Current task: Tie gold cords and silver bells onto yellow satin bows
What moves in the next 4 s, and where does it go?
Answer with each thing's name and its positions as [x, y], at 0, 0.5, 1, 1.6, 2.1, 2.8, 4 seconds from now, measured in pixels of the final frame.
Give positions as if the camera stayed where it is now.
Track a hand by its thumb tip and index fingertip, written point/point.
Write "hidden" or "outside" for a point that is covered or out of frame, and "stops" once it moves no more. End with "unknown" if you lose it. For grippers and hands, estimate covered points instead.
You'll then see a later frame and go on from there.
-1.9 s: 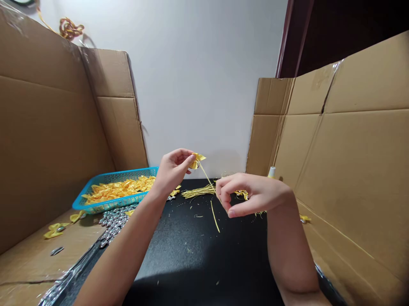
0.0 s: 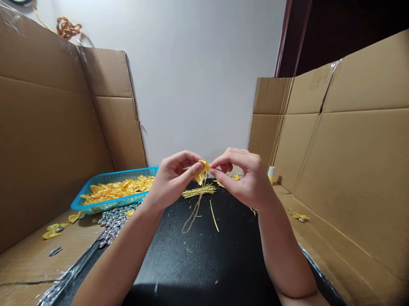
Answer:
yellow satin bow with gold cord and silver bell: [203, 170] [203, 173] [204, 168] [204, 162] [205, 161] [203, 166] [204, 172]

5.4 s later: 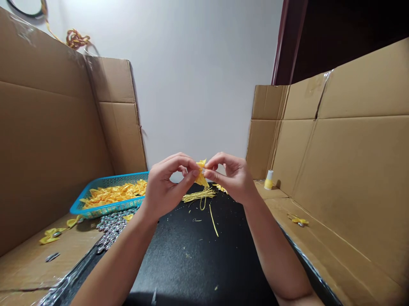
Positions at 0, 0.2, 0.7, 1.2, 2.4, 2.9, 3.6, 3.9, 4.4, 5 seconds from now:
yellow satin bow with gold cord and silver bell: [201, 173] [201, 171] [204, 176] [201, 174] [205, 178] [202, 179] [201, 184] [203, 184] [205, 184] [202, 180]
left hand: [198, 170]/[199, 173] [197, 168]/[198, 172] [201, 173]/[206, 172] [199, 170]/[200, 173] [200, 175]/[202, 174] [201, 176]/[200, 173] [204, 177]/[204, 174] [204, 179]/[205, 177] [211, 188]/[209, 180] [204, 182]/[209, 178]
right hand: [202, 174]/[206, 173] [205, 173]/[207, 177] [206, 174]/[208, 181] [205, 176]/[206, 185] [218, 180]/[224, 193] [216, 183]/[224, 195] [209, 178]/[210, 186] [211, 182]/[213, 187] [214, 172]/[216, 175] [210, 172]/[213, 177]

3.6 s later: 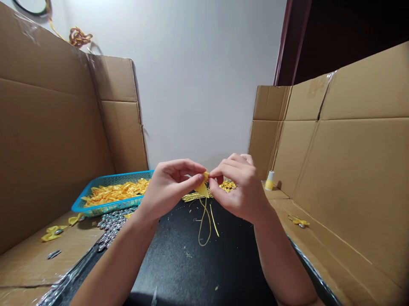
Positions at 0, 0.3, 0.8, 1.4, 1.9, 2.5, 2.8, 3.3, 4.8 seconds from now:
yellow satin bow with gold cord and silver bell: [203, 184] [205, 184] [207, 184] [204, 180] [209, 179] [208, 181] [206, 180] [206, 180] [202, 175]
left hand: [207, 177]/[207, 174] [207, 179]/[208, 177] [213, 188]/[211, 180] [205, 182]/[211, 178] [217, 181]/[217, 188] [215, 184]/[215, 191] [215, 181]/[215, 189] [212, 182]/[212, 192] [214, 185]/[210, 194]
right hand: [212, 178]/[213, 186] [214, 182]/[215, 187] [216, 171]/[218, 175] [212, 171]/[216, 177] [220, 166]/[223, 168] [217, 178]/[217, 175] [219, 176]/[220, 181] [219, 170]/[223, 177] [208, 186]/[203, 187]

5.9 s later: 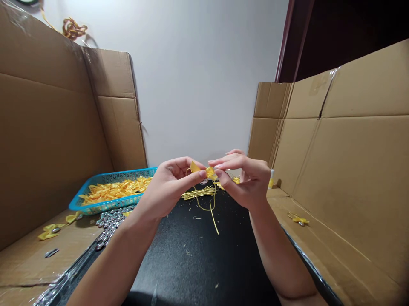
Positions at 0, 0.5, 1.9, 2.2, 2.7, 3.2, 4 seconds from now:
yellow satin bow with gold cord and silver bell: [204, 172] [203, 172] [200, 170] [201, 170] [208, 179] [210, 188] [208, 187]
left hand: [210, 171]/[207, 174] [209, 170]/[204, 175] [206, 171]/[188, 164] [208, 172]/[188, 164] [207, 180]/[193, 175] [210, 186]/[195, 181] [208, 187]/[192, 178]
right hand: [217, 170]/[217, 175] [215, 173]/[216, 178] [209, 173]/[207, 178] [209, 174]/[204, 178] [220, 173]/[213, 170] [221, 181]/[215, 187] [217, 181]/[217, 188]

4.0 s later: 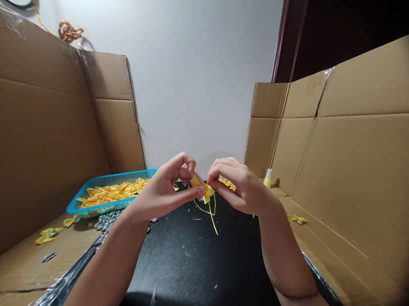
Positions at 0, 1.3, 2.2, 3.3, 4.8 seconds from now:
yellow satin bow with gold cord and silver bell: [204, 188] [199, 183] [196, 182] [202, 185] [202, 187]
left hand: [205, 187]/[188, 179] [204, 185]/[192, 178] [201, 183]/[196, 175] [205, 182]/[203, 184] [206, 186]/[203, 188]
right hand: [214, 182]/[213, 188] [208, 183]/[207, 188] [220, 185]/[222, 192] [210, 192]/[213, 195] [209, 188]/[212, 193]

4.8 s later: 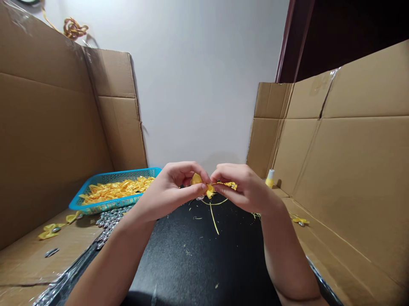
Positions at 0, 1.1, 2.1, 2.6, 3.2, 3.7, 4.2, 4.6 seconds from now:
yellow satin bow with gold cord and silver bell: [205, 186] [205, 189] [204, 187] [203, 189] [205, 189] [204, 175] [202, 167] [203, 166]
left hand: [209, 186]/[207, 188] [205, 187]/[208, 190] [206, 186]/[206, 185] [205, 189]/[206, 188] [204, 187]/[206, 193] [204, 172]/[202, 177] [203, 166]/[203, 169] [205, 166]/[203, 170]
right hand: [212, 187]/[216, 193] [210, 191]/[211, 195] [209, 189]/[211, 193] [210, 192]/[213, 193] [213, 187]/[233, 197] [215, 173]/[237, 200] [213, 167]/[239, 193] [214, 164]/[243, 186]

